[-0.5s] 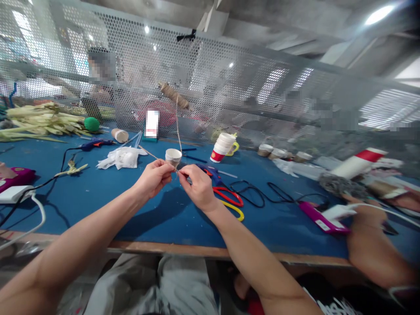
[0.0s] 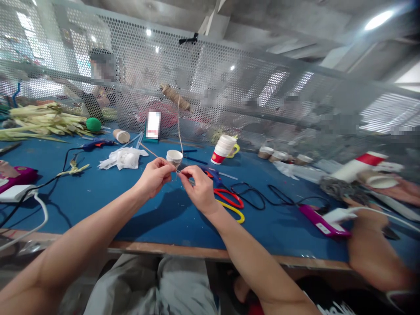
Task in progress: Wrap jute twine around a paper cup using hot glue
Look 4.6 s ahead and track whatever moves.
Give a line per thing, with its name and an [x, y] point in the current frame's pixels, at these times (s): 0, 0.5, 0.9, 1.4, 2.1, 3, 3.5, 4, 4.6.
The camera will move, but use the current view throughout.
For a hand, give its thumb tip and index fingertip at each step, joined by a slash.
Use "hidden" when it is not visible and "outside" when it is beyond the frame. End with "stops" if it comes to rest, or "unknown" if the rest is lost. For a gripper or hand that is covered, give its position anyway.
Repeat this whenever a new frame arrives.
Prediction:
thin twine-wrapped stick: [157, 157] [155, 156] [154, 152] [151, 150] stops
blue hot glue gun: [214, 176] [214, 176] [211, 174] [220, 155] [198, 171] stops
left hand: [177, 167]/[168, 169] [174, 165]/[166, 166] [175, 163]/[168, 164] [172, 160]/[167, 161] [166, 156]/[162, 158] stops
right hand: [181, 175]/[181, 176] [186, 165]/[187, 166] [209, 176]/[212, 174] [212, 161]/[211, 163] [188, 177]/[190, 186] [188, 178]/[193, 192] stops

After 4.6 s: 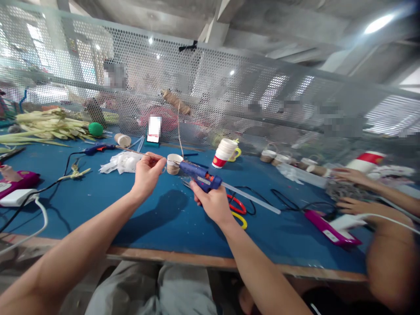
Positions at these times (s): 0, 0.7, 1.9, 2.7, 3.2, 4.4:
thin twine-wrapped stick: [150, 157] [151, 156] [158, 158] [195, 174] [193, 175] [198, 172]
blue hot glue gun: [200, 175] [203, 174] [214, 176] stops
left hand: [165, 160]/[162, 162] [168, 160]/[162, 162] [180, 174]/[173, 174] [187, 193]/[182, 191] [188, 193]/[184, 197] [186, 190]/[182, 194]
right hand: [191, 182]/[196, 195] [192, 180]/[194, 191] [210, 173]/[214, 174] [185, 181]/[190, 185] [186, 180]/[190, 186] [182, 188]/[188, 190]

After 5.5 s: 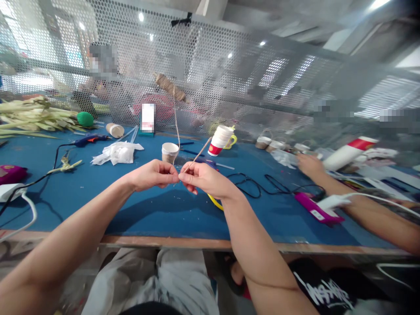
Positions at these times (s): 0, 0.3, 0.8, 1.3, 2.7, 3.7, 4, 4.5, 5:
jute twine strand: [177, 131] [177, 132] [174, 132] [171, 132] [170, 132] stops

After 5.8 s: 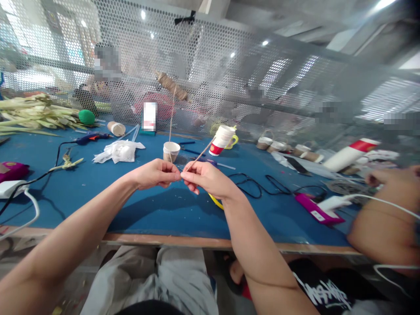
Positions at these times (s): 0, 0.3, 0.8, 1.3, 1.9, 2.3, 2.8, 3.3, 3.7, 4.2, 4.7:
right hand: [179, 176]/[184, 177] [179, 173]/[183, 175] [181, 177]/[184, 177] [182, 178]/[184, 178] [181, 176]/[183, 175] [179, 174]/[185, 176] [181, 175]/[186, 176] [181, 177]/[185, 177] [179, 174]/[185, 177] [181, 174]/[184, 176] [181, 167]/[186, 172]

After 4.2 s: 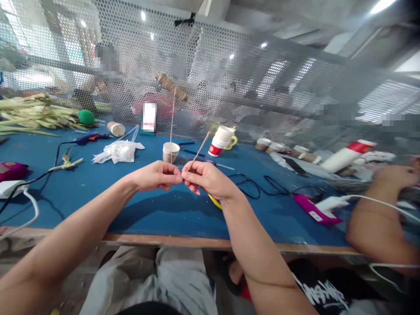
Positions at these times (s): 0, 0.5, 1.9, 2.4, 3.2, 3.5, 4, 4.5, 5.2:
thin twine-wrapped stick: [196, 155] [196, 155] [194, 154] [191, 157] [185, 159] [183, 158] [186, 164] [184, 166] [163, 185]
jute twine strand: [171, 131] [171, 131] [170, 131] [175, 130] [172, 126] [174, 125] [177, 125] [181, 124] [174, 125]
left hand: [184, 179]/[178, 182] [185, 178]/[178, 181] [184, 175]/[179, 179] [185, 170]/[180, 169] [182, 169]/[187, 171] [182, 169]/[186, 172] [179, 164]/[186, 170] [164, 147]/[170, 148] [177, 166]/[173, 165]
right hand: [180, 174]/[184, 176] [181, 167]/[186, 172] [180, 170]/[184, 174] [185, 165]/[187, 171] [182, 164]/[186, 169] [180, 165]/[186, 171] [183, 158]/[180, 167] [184, 159]/[180, 172] [180, 161]/[177, 164]

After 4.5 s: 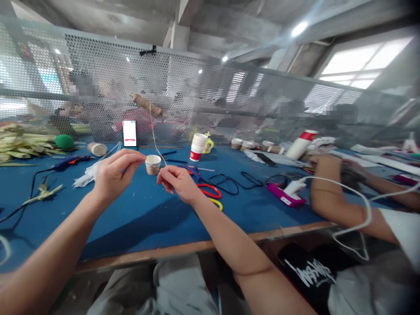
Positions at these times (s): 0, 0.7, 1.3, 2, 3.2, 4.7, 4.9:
thin twine-wrapped stick: [162, 177] [146, 197] [133, 181] [133, 197] [126, 195] [135, 186] [135, 186]
red and yellow handled scissors: [206, 194] [206, 194] [206, 194] [206, 194] [193, 193] [185, 189] [186, 189]
left hand: [140, 163]/[146, 163] [156, 177]/[153, 177] [141, 171]/[145, 173] [152, 183]/[152, 183] [149, 181]/[148, 181] [154, 185]/[153, 186] [153, 187]/[153, 186]
right hand: [161, 170]/[160, 182] [158, 173]/[157, 176] [158, 174]/[159, 176] [167, 167]/[170, 171] [194, 182]/[189, 178] [179, 202]/[177, 189] [180, 202]/[177, 189]

